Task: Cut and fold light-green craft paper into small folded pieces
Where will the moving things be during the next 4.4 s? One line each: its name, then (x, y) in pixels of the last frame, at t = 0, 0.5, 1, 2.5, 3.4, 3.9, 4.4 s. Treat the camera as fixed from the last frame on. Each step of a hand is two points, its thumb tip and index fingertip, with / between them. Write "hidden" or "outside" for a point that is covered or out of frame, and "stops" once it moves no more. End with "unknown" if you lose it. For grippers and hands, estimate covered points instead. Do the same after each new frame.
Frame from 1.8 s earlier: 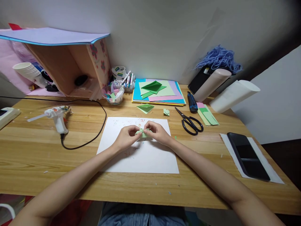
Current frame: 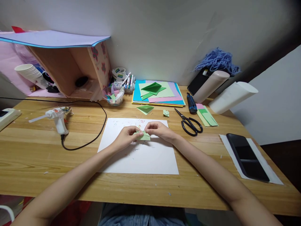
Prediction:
left hand: (143, 133)/(142, 136) (143, 137)/(142, 137) (144, 135)/(141, 132) (143, 133)/(140, 127) (143, 134)/(140, 128) (142, 133)/(135, 128) (140, 129)/(139, 133)
right hand: (146, 132)/(146, 132) (145, 139)/(145, 138) (146, 136)/(144, 137) (145, 133)/(145, 135) (144, 132)/(144, 134) stops

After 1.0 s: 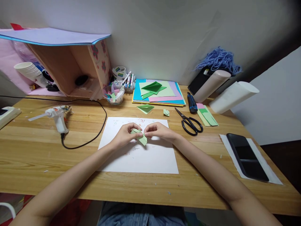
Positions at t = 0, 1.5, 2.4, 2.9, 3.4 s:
left hand: (144, 134)/(141, 131) (143, 133)/(140, 126) (143, 133)/(140, 127) (142, 132)/(135, 127) (140, 128)/(139, 132)
right hand: (146, 135)/(144, 136) (145, 132)/(145, 134) (144, 131)/(145, 133) (143, 131)/(144, 133) (143, 130)/(143, 131)

